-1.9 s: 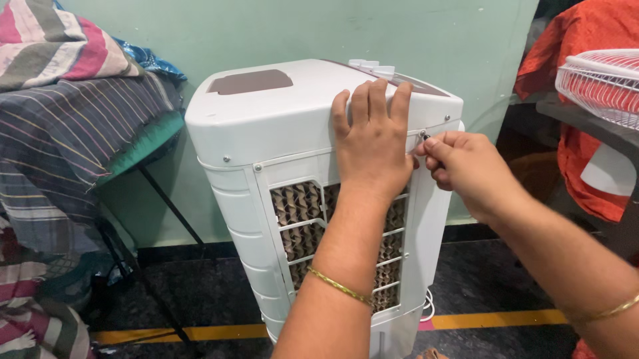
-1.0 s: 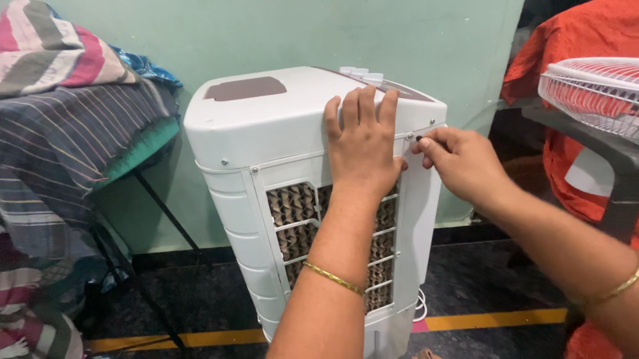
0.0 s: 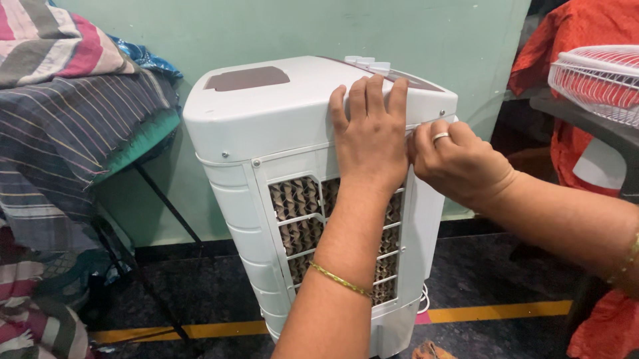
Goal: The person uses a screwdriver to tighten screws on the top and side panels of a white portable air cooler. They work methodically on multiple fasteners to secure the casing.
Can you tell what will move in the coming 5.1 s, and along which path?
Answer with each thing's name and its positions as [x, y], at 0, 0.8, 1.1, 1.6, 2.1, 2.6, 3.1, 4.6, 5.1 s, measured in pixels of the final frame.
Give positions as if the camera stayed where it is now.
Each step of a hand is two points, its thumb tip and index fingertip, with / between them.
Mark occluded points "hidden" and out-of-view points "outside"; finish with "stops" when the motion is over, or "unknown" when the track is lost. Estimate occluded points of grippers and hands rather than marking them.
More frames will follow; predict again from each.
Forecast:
left hand: [401, 129]/[399, 74] [397, 131]/[397, 77] [401, 143]/[398, 78] [392, 135]/[393, 82] [404, 153]/[396, 77] stops
right hand: [429, 138]/[443, 143] [424, 140]/[416, 137] [436, 132]/[429, 143] [423, 136]/[420, 127] [430, 146]/[435, 143] [433, 135]/[434, 132] [446, 137]/[436, 130] [420, 143]/[425, 136] [419, 141]/[427, 141]

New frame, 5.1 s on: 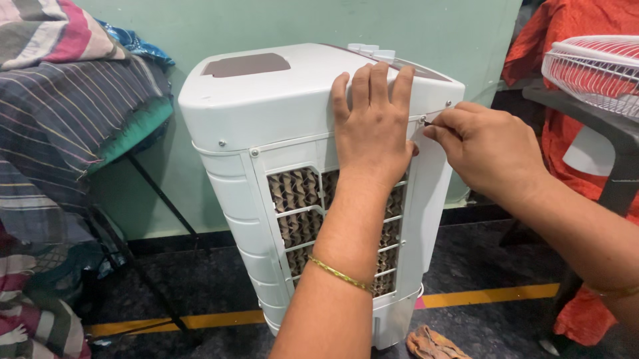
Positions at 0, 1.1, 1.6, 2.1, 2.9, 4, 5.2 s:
small black screwdriver: [428, 124] hidden [433, 166] [448, 175] [429, 137] [425, 123] [448, 109]
left hand: [408, 143]/[405, 68] [414, 134]/[407, 66] [421, 119]/[409, 67] [424, 118]/[411, 68] [407, 152]/[410, 63] [397, 143]/[403, 68] [426, 121]/[411, 125]
right hand: [429, 129]/[435, 129] [435, 133]/[430, 143] [436, 177]/[429, 165] [448, 186]/[446, 173] [433, 150]/[426, 137] [433, 132]/[432, 126] [427, 113]/[443, 115]

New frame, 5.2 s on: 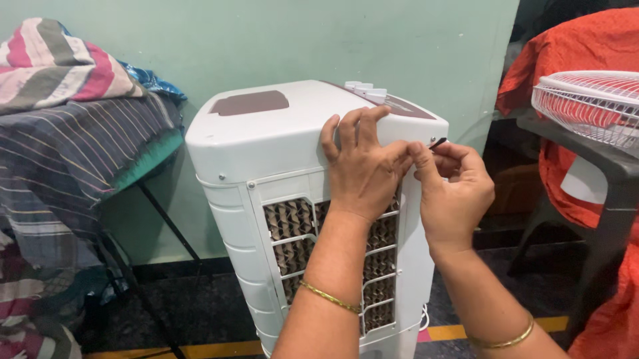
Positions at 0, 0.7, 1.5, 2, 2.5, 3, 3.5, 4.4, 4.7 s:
small black screwdriver: [437, 144] [430, 151] [423, 158] [420, 158] [418, 157] [420, 163] [419, 161] [418, 161] hidden
left hand: [418, 155]/[404, 158] [405, 155]/[412, 151] [410, 167]/[412, 137] [414, 163]/[411, 151] [404, 165]/[403, 126] [404, 168]/[397, 110] [406, 170]/[396, 112] [405, 167]/[403, 127] [404, 169]/[403, 132]
right hand: [418, 148]/[433, 149] [420, 167]/[412, 159] [427, 164]/[424, 166] [438, 171]/[438, 164] [425, 164]/[415, 165] [423, 172]/[415, 169] [424, 167]/[416, 169] [420, 165]/[423, 158] [426, 157]/[421, 165]

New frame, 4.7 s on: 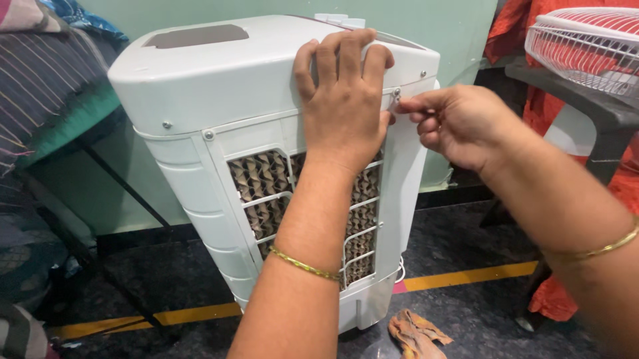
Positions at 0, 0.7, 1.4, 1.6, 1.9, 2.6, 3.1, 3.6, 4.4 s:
left hand: [384, 112]/[384, 63] [377, 107]/[372, 60] [384, 114]/[381, 70] [382, 112]/[379, 72] [381, 111]/[381, 70] [393, 87]/[394, 83] [391, 94]/[391, 94] [391, 110]/[388, 77] [392, 109]/[388, 91]
right hand: [409, 98]/[403, 109] [396, 106]/[415, 108] [410, 104]/[398, 109] [406, 101]/[394, 105] [405, 100]/[396, 107] [416, 102]/[417, 98] [428, 94]/[414, 98] [419, 99]/[401, 106] [403, 104]/[398, 109]

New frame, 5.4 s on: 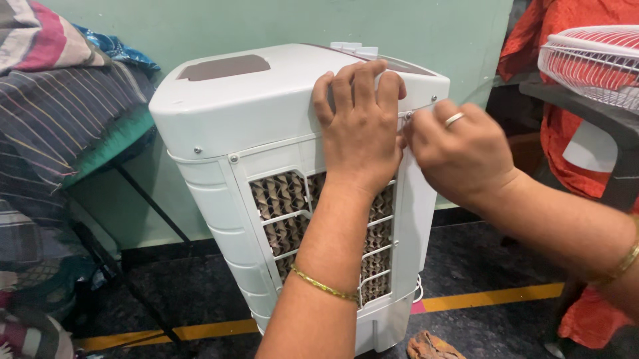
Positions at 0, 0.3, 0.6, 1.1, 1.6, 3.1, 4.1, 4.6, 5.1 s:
small black screwdriver: [409, 121] [408, 120] [408, 125] hidden hidden [416, 143] [416, 119] [413, 124] [412, 123]
left hand: [398, 132]/[397, 91] [387, 131]/[386, 88] [392, 128]/[389, 90] [391, 130]/[392, 93] [394, 136]/[389, 96] [384, 136]/[389, 107] [397, 143]/[397, 109] [394, 144]/[398, 115] [386, 136]/[391, 100]
right hand: [412, 133]/[425, 135] [416, 129]/[419, 126] [404, 131]/[401, 139] [420, 113]/[423, 121] [428, 127]/[431, 124] [415, 128]/[407, 136] [423, 129]/[427, 125] [413, 132]/[410, 129] [412, 126]/[408, 128]

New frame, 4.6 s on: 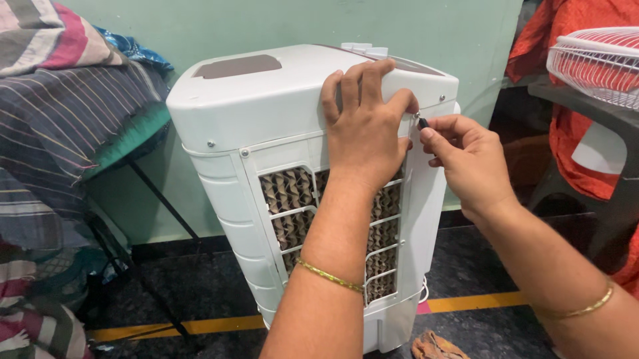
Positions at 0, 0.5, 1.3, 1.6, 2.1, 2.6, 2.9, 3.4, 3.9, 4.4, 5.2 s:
small black screwdriver: [423, 124] [423, 123] [434, 128] [438, 130] [440, 123] [447, 123] [438, 123] [423, 124] [441, 119] [460, 113] hidden
left hand: [404, 143]/[410, 114] [397, 136]/[403, 100] [421, 129]/[419, 126] [413, 115]/[417, 120] [416, 118]/[414, 120] [415, 116]/[416, 115] [415, 119]/[415, 119] [400, 130]/[410, 79] [406, 121]/[415, 99] [419, 121]/[417, 121] [418, 113]/[414, 121]
right hand: [423, 131]/[421, 129] [422, 126]/[418, 128] [435, 126]/[452, 108] [445, 112]/[434, 124] [444, 120]/[432, 123] [442, 123]/[431, 117] [434, 124]/[425, 121] [424, 131]/[422, 136] [423, 138]/[434, 141] [435, 114]/[426, 130] [449, 113]/[452, 110]

